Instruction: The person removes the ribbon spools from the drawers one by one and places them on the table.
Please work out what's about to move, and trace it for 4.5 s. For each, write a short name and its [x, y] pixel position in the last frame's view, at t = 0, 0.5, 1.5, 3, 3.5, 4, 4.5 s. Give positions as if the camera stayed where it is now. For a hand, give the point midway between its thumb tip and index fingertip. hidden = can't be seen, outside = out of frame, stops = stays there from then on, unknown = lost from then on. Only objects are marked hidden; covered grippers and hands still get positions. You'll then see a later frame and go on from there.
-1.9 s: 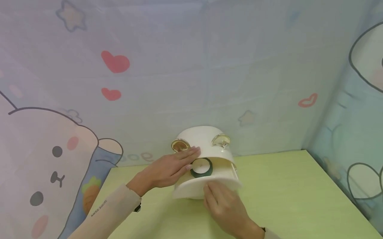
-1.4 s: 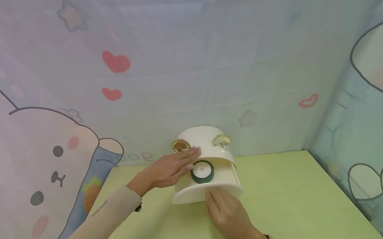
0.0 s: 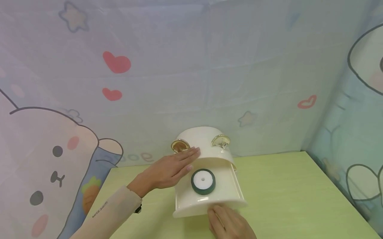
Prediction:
right hand: [208, 207] [208, 208] [212, 201] [203, 182] [198, 182] [197, 182] [199, 185]

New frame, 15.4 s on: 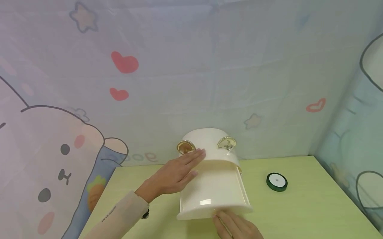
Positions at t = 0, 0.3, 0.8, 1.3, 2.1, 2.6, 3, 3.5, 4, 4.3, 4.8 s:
white arched drawer with gold knob: [214, 197] [214, 196] [213, 195] [213, 191] [212, 182] [211, 177] [211, 175] [210, 171] stops
right hand: [210, 220] [211, 216] [211, 211] [209, 203] [208, 188] [207, 182] [207, 178] [206, 172] stops

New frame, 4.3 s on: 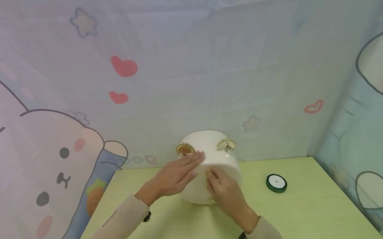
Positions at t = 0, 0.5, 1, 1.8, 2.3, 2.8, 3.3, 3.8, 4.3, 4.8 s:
right hand: [206, 171] [206, 172] [205, 173] [211, 185] [208, 189] [208, 186] stops

